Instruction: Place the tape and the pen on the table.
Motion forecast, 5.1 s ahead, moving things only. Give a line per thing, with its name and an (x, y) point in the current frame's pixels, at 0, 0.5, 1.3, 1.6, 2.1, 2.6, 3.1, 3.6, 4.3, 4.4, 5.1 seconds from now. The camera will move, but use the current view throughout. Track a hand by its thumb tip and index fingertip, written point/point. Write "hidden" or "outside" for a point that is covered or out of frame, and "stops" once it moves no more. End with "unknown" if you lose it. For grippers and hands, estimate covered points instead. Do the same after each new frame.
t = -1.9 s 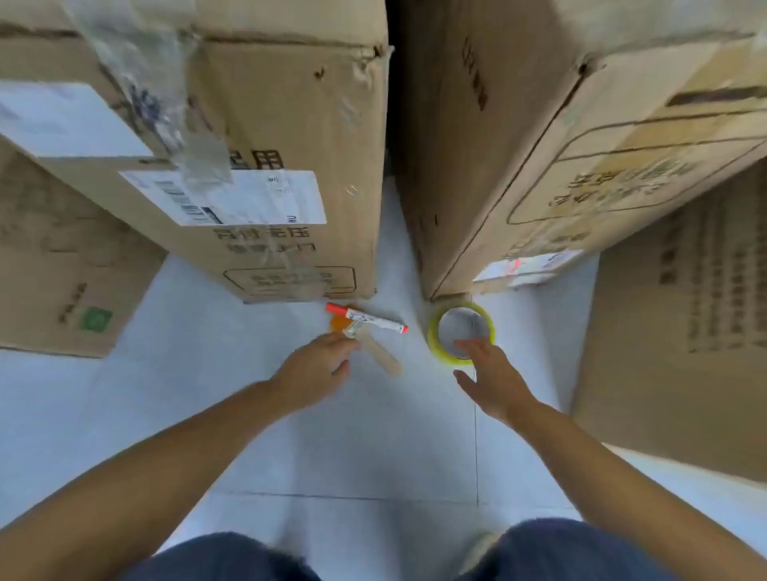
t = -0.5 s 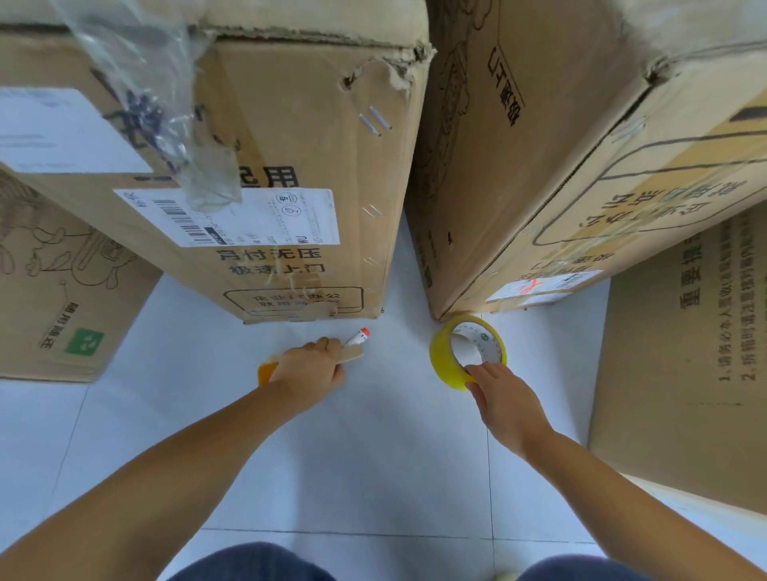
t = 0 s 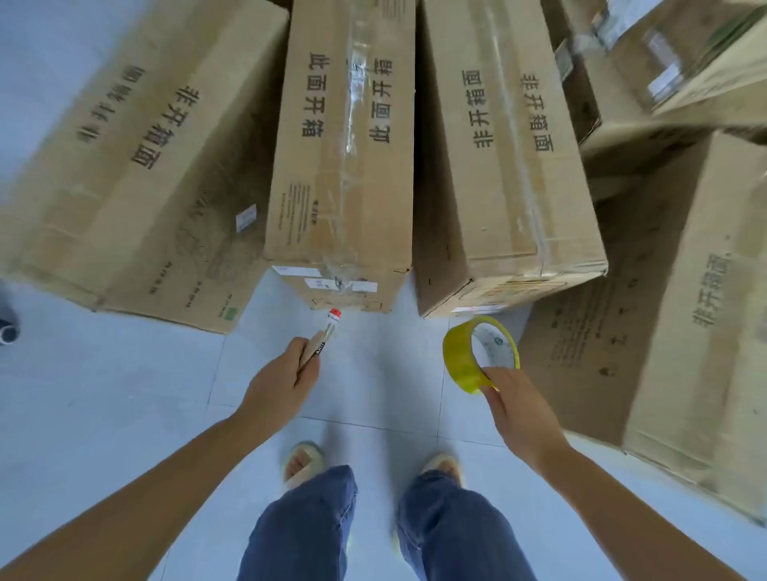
yellow tape roll: (481, 355) outside hidden hidden hidden hidden hidden hidden hidden hidden hidden

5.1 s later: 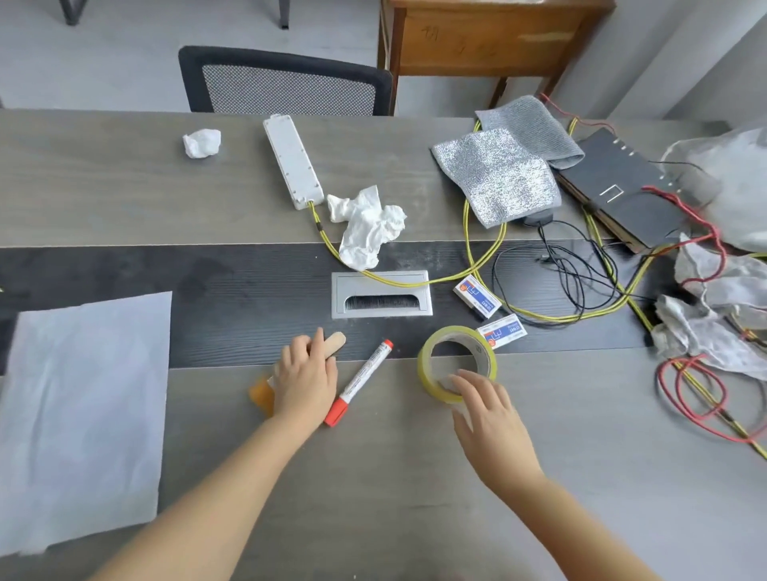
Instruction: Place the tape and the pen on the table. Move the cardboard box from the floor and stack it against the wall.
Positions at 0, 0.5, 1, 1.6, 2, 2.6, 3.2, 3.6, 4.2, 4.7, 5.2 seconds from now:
left hand: (325, 373)/(315, 349) (280, 480)/(292, 429) outside unknown
right hand: (458, 418)/(451, 382) (516, 527)/(525, 480) (544, 561)/(532, 481) outside unknown

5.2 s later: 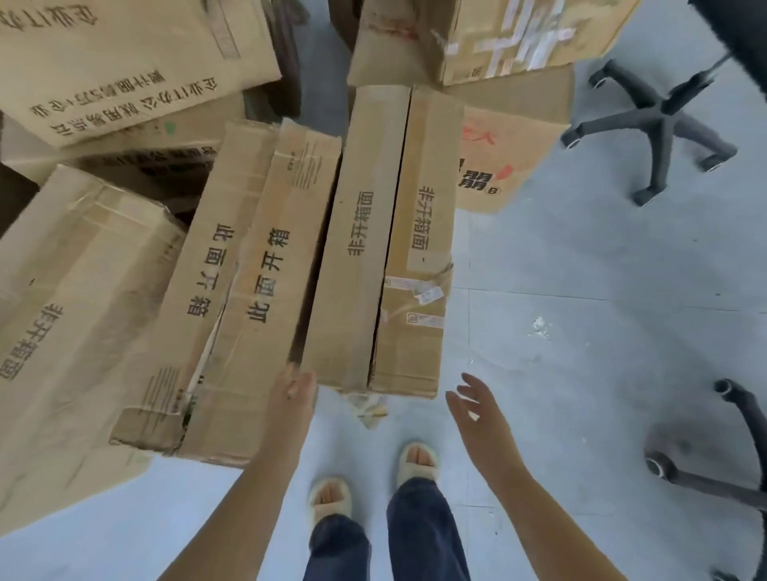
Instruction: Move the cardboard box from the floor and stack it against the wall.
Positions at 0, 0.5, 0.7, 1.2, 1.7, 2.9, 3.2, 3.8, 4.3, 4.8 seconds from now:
narrow cardboard box with loose tape and white stickers: (386, 240) (386, 249) (401, 245) (416, 275) (379, 233) hidden hidden hidden hidden hidden
left hand: (315, 371)/(314, 372) (350, 358)/(339, 345) (358, 348)/(344, 334) (341, 388)/(327, 356) unknown
right hand: (448, 393)/(459, 372) (409, 349)/(425, 326) (428, 349)/(437, 331) (486, 398)/(496, 363) unknown

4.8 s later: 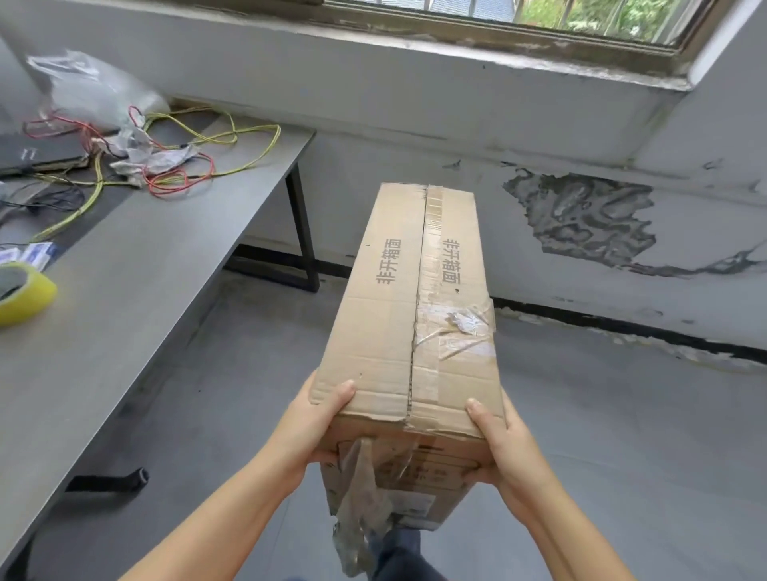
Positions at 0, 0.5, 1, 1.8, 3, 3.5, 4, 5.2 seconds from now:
narrow cardboard box with loose tape and white stickers: (413, 335) (393, 326) (383, 342) (386, 321) (373, 318) (373, 318) (373, 318) hidden
left hand: (352, 379)/(347, 364) (345, 310)/(343, 300) (335, 348)/(328, 351) (330, 344)/(323, 350) (311, 294)/(320, 295) (296, 356)/(337, 333) outside unknown
right hand: (466, 400)/(466, 375) (417, 323)/(421, 308) (385, 365)/(394, 353) (379, 354)/(386, 350) (471, 361)/(482, 363) outside unknown

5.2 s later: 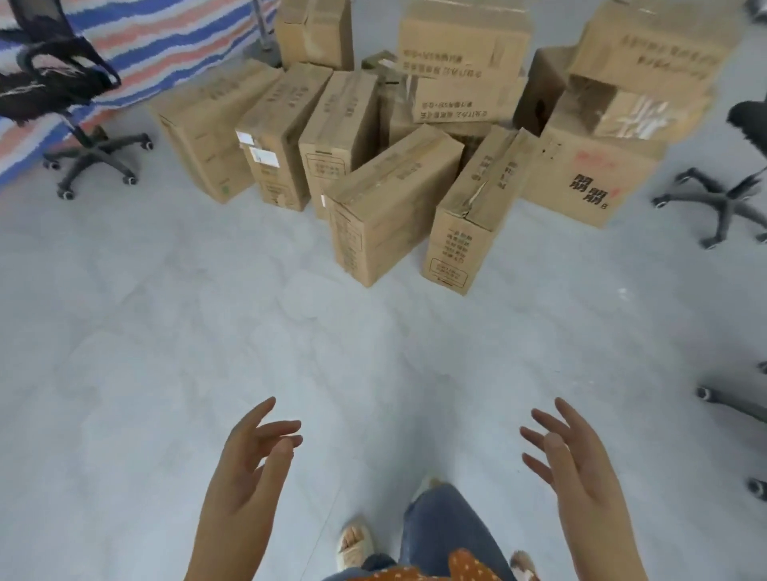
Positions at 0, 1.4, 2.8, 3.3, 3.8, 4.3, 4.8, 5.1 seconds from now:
narrow cardboard box with split top seam: (479, 206) (479, 206) (504, 187) (493, 112) (343, 183) (300, 544) outside hidden
left hand: (286, 456)/(287, 403) (445, 176)/(438, 176) (497, 134)/(498, 123) (504, 106)/(498, 92) (464, 248)/(446, 229) outside unknown
right hand: (548, 435)/(550, 399) (507, 204)/(514, 208) (554, 147)/(553, 148) (587, 100)/(587, 91) (524, 180)/(519, 161) (502, 435)/(490, 441) outside unknown

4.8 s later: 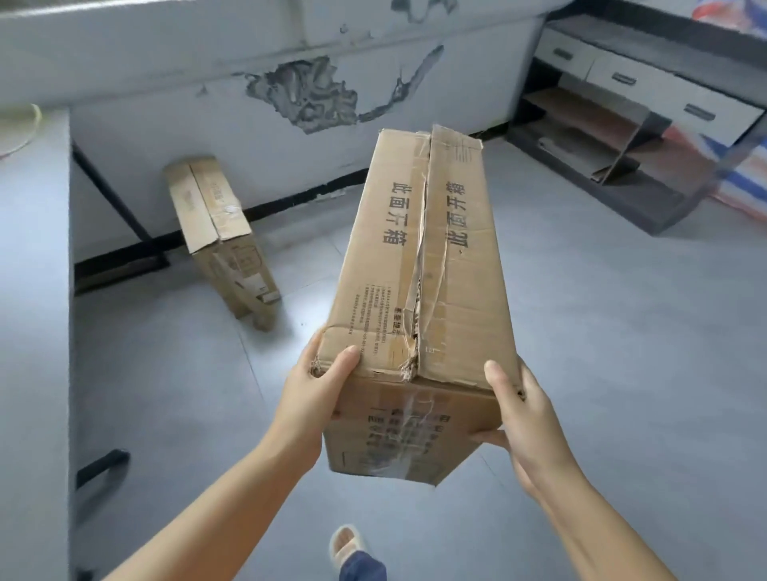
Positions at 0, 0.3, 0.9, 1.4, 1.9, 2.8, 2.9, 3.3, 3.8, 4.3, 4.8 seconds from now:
narrow cardboard box with split top seam: (417, 300) (376, 257) (329, 199) (297, 205) (286, 231) (275, 229) (274, 228) (272, 235) stops
left hand: (356, 345)/(359, 324) (319, 257)/(317, 239) (299, 156)/(294, 147) (253, 155)/(250, 150) (266, 202)/(257, 209) (261, 228)/(263, 235) (261, 225)/(262, 234) (244, 142)/(238, 135) (254, 91)/(248, 82) (260, 96)/(261, 77) (308, 130)/(322, 111)
right hand: (489, 361)/(484, 342) (428, 257)/(424, 249) (370, 141)/(365, 143) (304, 141)/(302, 142) (305, 194)/(306, 191) (300, 210)/(299, 210) (300, 207)/(300, 207) (297, 137)/(291, 124) (333, 95)/(330, 71) (317, 97)/(340, 86) (348, 157)/(390, 170)

